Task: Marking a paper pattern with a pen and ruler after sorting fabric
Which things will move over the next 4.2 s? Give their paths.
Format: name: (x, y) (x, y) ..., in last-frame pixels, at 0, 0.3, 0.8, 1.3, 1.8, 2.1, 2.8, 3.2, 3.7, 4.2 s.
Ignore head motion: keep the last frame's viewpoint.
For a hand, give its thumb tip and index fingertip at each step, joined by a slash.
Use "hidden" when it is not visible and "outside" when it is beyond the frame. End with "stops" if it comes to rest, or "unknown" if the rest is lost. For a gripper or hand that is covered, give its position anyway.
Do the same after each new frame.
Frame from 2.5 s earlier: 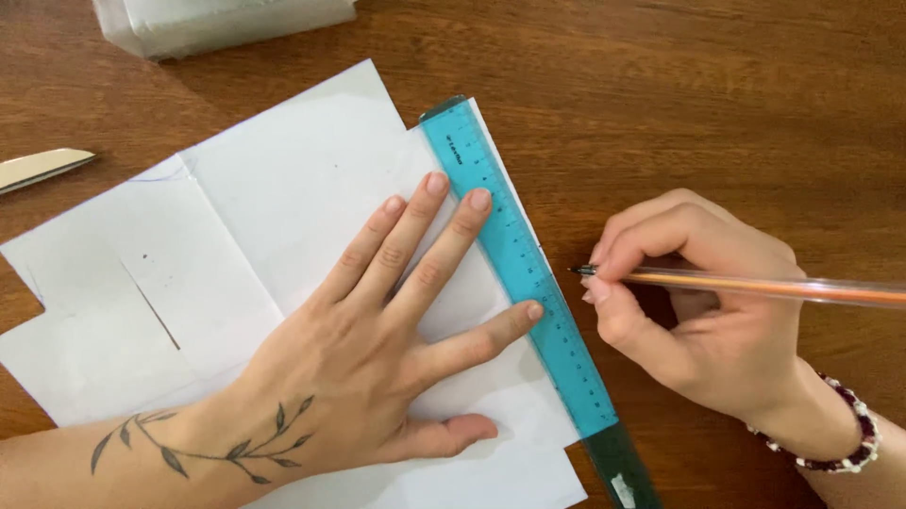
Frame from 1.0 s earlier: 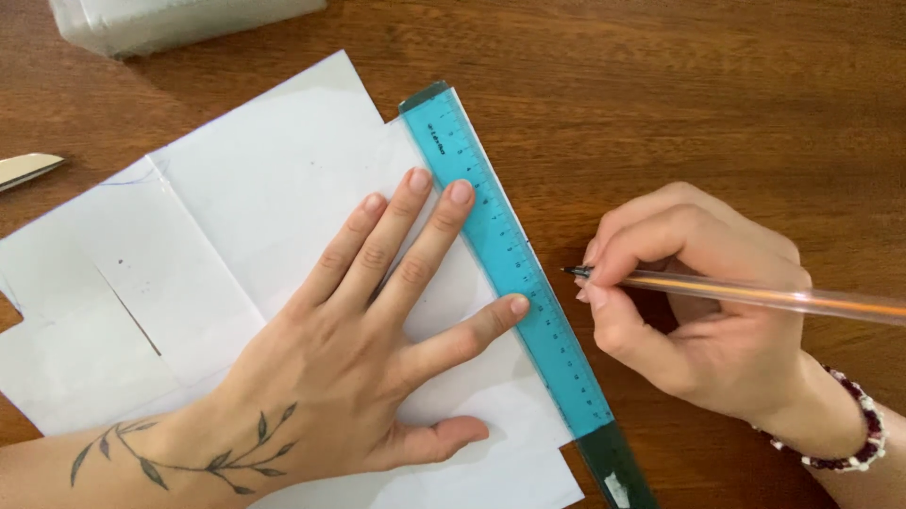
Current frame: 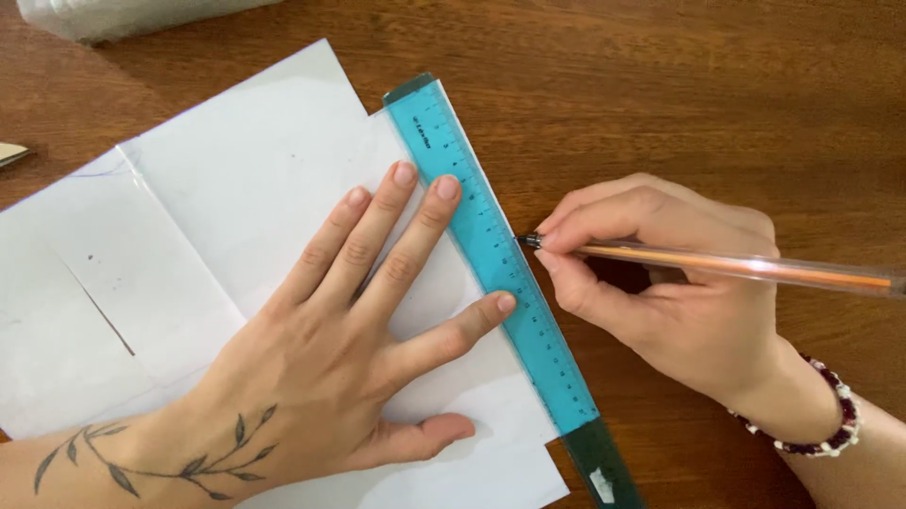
clear pen with orange core: (722, 263) (718, 260) (716, 257) (719, 260) (745, 253) (797, 220) (875, 225) (871, 226) (864, 230) (848, 229)
right hand: (542, 244)/(552, 249) (543, 243)/(552, 248) (542, 241)/(551, 246) (539, 246)/(551, 246) (554, 246)/(568, 246) (622, 246)/(656, 251) (631, 265)/(667, 270) (629, 264)/(663, 270) stops

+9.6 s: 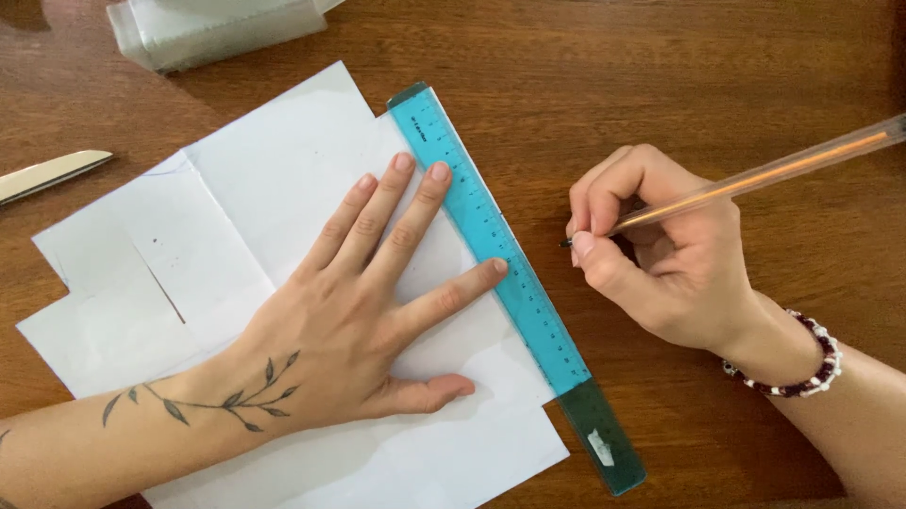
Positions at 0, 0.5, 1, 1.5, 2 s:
clear pen with orange core: (746, 181) (747, 186) (702, 212) (675, 227) (650, 231)
right hand: (580, 234)/(606, 233) (580, 234)/(606, 233) (551, 231)/(562, 233) (537, 236)/(547, 242) (540, 214)/(533, 212)

